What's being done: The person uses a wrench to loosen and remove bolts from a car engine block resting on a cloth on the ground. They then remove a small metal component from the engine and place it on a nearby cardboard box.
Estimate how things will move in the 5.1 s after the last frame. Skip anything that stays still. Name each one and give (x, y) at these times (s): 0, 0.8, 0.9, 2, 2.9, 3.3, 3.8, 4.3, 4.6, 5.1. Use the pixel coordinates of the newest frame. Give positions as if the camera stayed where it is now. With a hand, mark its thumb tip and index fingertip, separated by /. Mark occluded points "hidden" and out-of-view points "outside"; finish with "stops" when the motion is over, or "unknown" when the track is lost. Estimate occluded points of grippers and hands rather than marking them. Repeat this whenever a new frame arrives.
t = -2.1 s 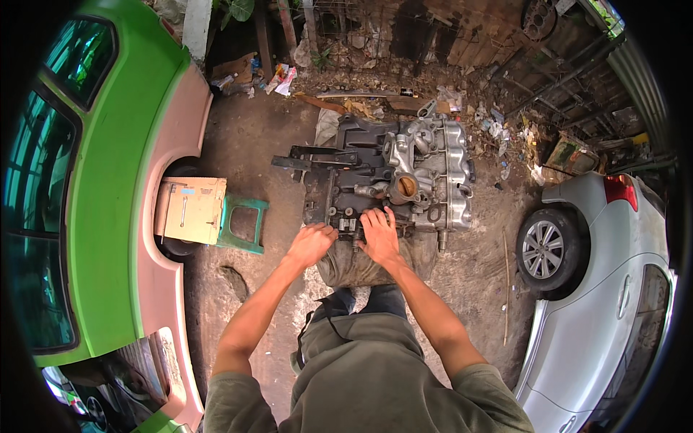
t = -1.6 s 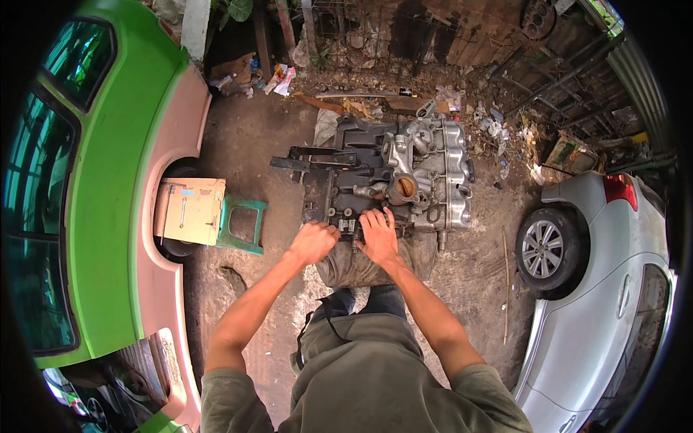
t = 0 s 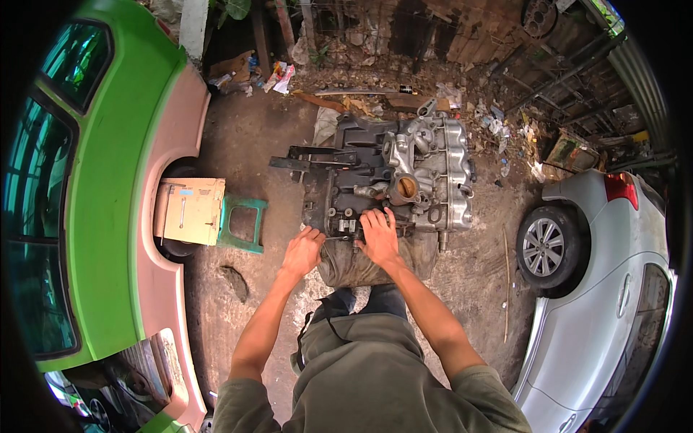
left hand: (316, 248)/(320, 240) (331, 247)/(335, 242) (331, 247)/(336, 242) (337, 246)/(336, 246) (323, 245)/(325, 241) (329, 247)/(332, 241) (334, 249)/(334, 246) (332, 248)/(330, 246) (323, 245)/(316, 246) (336, 246)/(335, 244)

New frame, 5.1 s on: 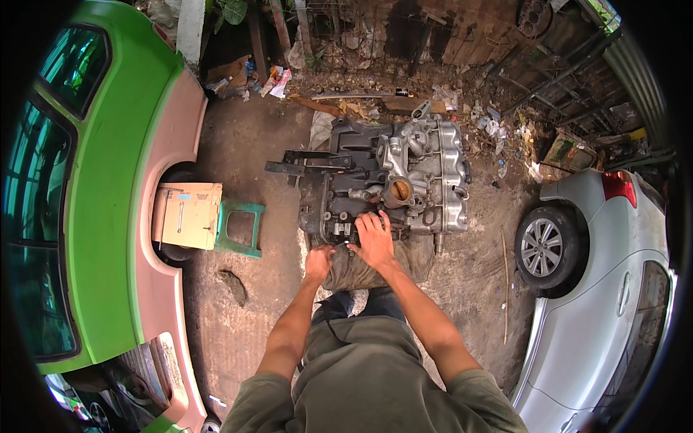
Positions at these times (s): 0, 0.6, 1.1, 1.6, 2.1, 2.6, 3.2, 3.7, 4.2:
left hand: (332, 250)/(332, 247) (312, 246)/(317, 241) (326, 246)/(330, 240) (329, 248)/(331, 245) (327, 248)/(330, 245) (336, 250)/(333, 246) (321, 248)/(317, 247) (321, 256)/(320, 254) (322, 243)/(319, 241)

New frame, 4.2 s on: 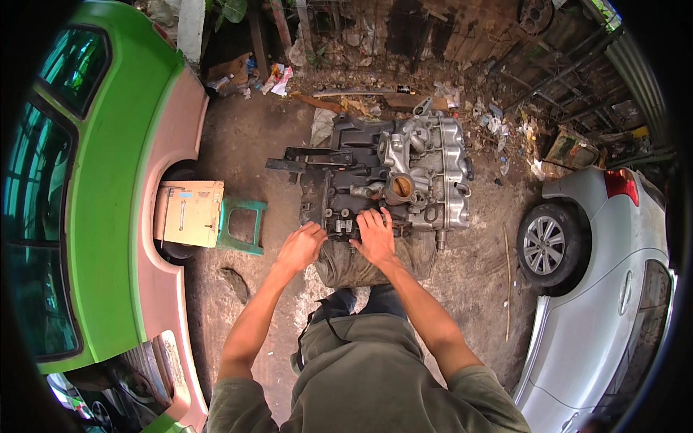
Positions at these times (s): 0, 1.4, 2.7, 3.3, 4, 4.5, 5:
left hand: (324, 240)/(321, 238) (328, 243)/(327, 242) (327, 249)/(333, 241) (328, 249)/(332, 243) (317, 246)/(316, 246) (326, 248)/(328, 246) (316, 253)/(321, 246)

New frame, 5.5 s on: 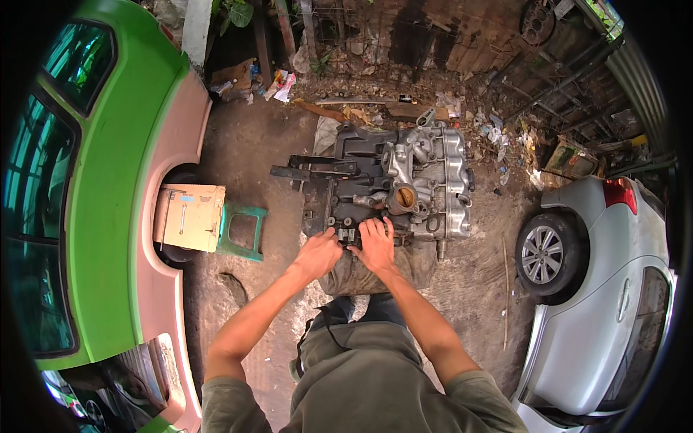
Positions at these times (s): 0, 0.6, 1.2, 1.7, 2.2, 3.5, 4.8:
left hand: (328, 257)/(330, 251) (324, 253)/(324, 250) (326, 260)/(329, 258) (322, 257)/(323, 255) (330, 254)/(333, 248) (344, 257)/(348, 249) (319, 266)/(322, 256)
right hand: (351, 247)/(361, 225) (352, 246)/(360, 226) (355, 249)/(362, 225) (359, 249)/(360, 227) (365, 244)/(357, 227) (362, 239)/(356, 225) (365, 245)/(359, 230)

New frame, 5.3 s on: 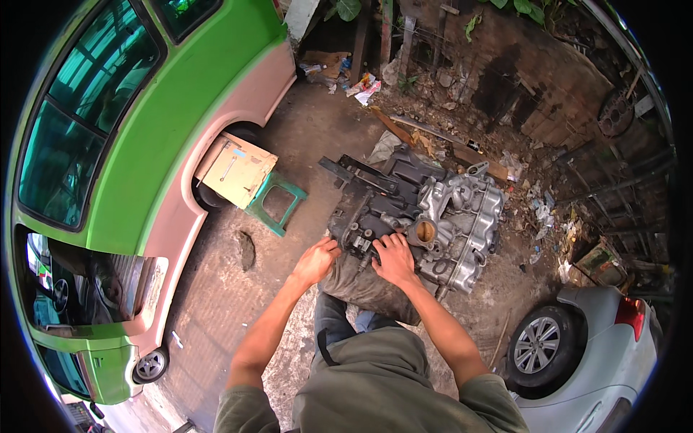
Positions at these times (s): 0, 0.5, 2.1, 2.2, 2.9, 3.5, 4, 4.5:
small silver wrench: (348, 252) (360, 256) (356, 263) (357, 263) (346, 254) (358, 256) stops
left hand: (330, 260)/(338, 253) (343, 260)/(354, 254) (347, 263)/(348, 260) (347, 263)/(348, 261) (326, 263)/(337, 253) (342, 266)/(354, 256) (348, 269)/(359, 259) (344, 273)/(357, 264)

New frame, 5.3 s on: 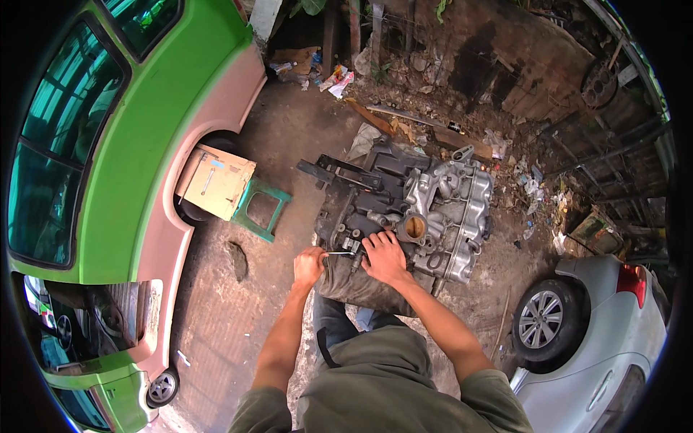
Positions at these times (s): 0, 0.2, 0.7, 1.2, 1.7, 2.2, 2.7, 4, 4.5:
small silver wrench: (337, 253) (345, 258) (337, 259) (337, 257) (344, 256) (348, 259) (345, 255) (340, 253) (315, 243)
left hand: (324, 254)/(322, 254) (335, 262)/(336, 258) (323, 262)/(327, 259) (321, 265)/(326, 260) (330, 265)/(336, 259) (334, 270)/(341, 265) (334, 260)/(332, 258) (329, 254)/(326, 248) (326, 247)/(323, 243)
right hand: (365, 259)/(367, 242) (365, 259)/(367, 243) (365, 259)/(367, 242) (364, 258)/(366, 241) (364, 259)/(366, 241) (364, 259)/(367, 241) (365, 258)/(368, 241) (348, 260)/(351, 260) (348, 255)/(349, 256)

